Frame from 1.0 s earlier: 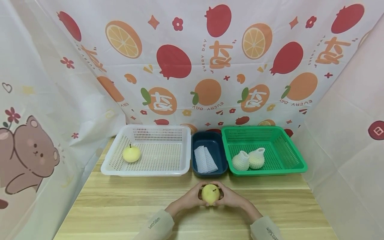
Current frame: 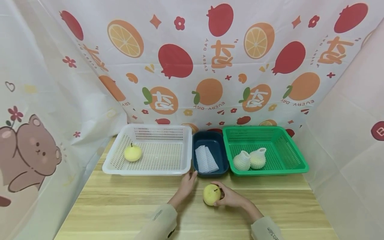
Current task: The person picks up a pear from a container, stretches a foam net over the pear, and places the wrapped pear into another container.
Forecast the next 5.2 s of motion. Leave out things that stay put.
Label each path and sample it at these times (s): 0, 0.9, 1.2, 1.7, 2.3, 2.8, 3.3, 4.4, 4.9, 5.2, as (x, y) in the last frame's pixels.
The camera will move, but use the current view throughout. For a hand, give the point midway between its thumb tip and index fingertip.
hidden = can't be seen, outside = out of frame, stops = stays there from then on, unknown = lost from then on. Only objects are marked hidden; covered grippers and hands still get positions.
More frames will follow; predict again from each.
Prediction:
white foam net sleeve: (211, 161) (211, 161) (211, 161) (211, 161) (207, 157) (205, 158) (207, 154) (209, 164) (207, 171) (208, 171)
left hand: (185, 171) (183, 165) (183, 165) (183, 165) (184, 165) (184, 165) (183, 165) (188, 177) (196, 182) (197, 184)
right hand: (202, 193) (210, 187) (206, 176) (196, 164) (192, 162) (195, 163) (201, 161) (206, 172) (204, 176) (204, 175)

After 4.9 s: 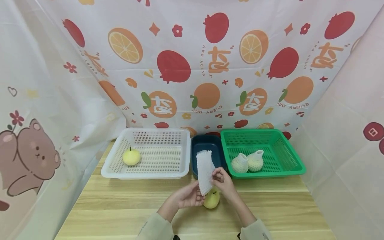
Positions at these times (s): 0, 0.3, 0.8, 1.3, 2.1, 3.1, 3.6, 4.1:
white foam net sleeve: (205, 173) (206, 173) (208, 174) (212, 175) (208, 170) (214, 182) (214, 192) (212, 196)
left hand: (195, 185) (196, 187) (197, 184) (197, 178) (197, 171) (196, 176) (198, 184) (195, 189)

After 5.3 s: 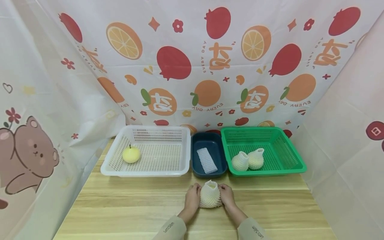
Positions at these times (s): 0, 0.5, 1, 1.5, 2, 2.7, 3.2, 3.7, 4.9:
yellow pear: (210, 195) (209, 196) (209, 197) (210, 193) (207, 173) (205, 169) (205, 167) (206, 165) (205, 163)
white foam net sleeve: (210, 194) (209, 195) (209, 195) (210, 192) (206, 171) (205, 167) (205, 164) stops
left hand: (191, 189) (189, 189) (193, 188) (199, 193) (193, 171) (192, 161) (194, 161) (196, 162) (191, 159)
right hand: (208, 188) (208, 189) (210, 193) (208, 193) (209, 171) (200, 169) stops

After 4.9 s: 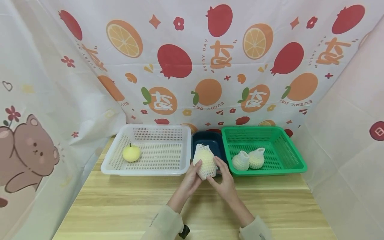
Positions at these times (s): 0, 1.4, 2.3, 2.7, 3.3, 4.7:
yellow pear: (205, 163) (208, 169) (211, 172) (209, 171) (211, 171) (214, 173)
white foam net sleeve: (205, 162) (208, 169) (211, 171) (209, 170) (211, 171) (214, 172)
left hand: (191, 158) (192, 162) (195, 164) (197, 164) (192, 167) (198, 168)
right hand: (200, 167) (207, 164) (205, 164) (207, 164) (203, 166) (206, 169)

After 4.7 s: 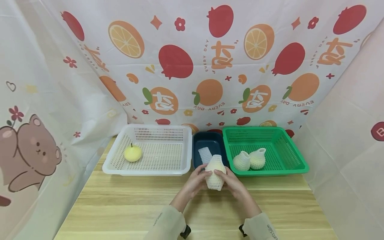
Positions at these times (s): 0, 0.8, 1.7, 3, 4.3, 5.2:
yellow pear: (215, 173) (241, 165) (247, 164) (286, 151) (274, 158) (273, 161)
white foam net sleeve: (215, 173) (241, 164) (248, 163) (286, 150) (274, 156) (273, 159)
left hand: (199, 169) (214, 168) (225, 170) stops
right hand: (207, 169) (236, 161) (246, 160) (278, 150) (266, 159) (266, 157)

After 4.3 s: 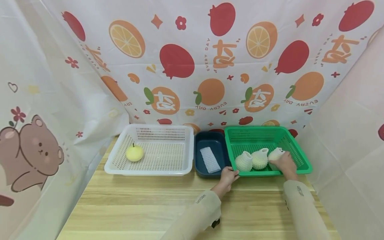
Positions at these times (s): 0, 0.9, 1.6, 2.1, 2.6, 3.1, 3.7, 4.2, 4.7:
left hand: (228, 171) (228, 171) (227, 170) (226, 169) (207, 164) (167, 156) (130, 155) (115, 152) (119, 150)
right hand: (269, 159) (269, 157) (273, 154) (276, 153) (250, 147) (192, 163) (178, 168) stops

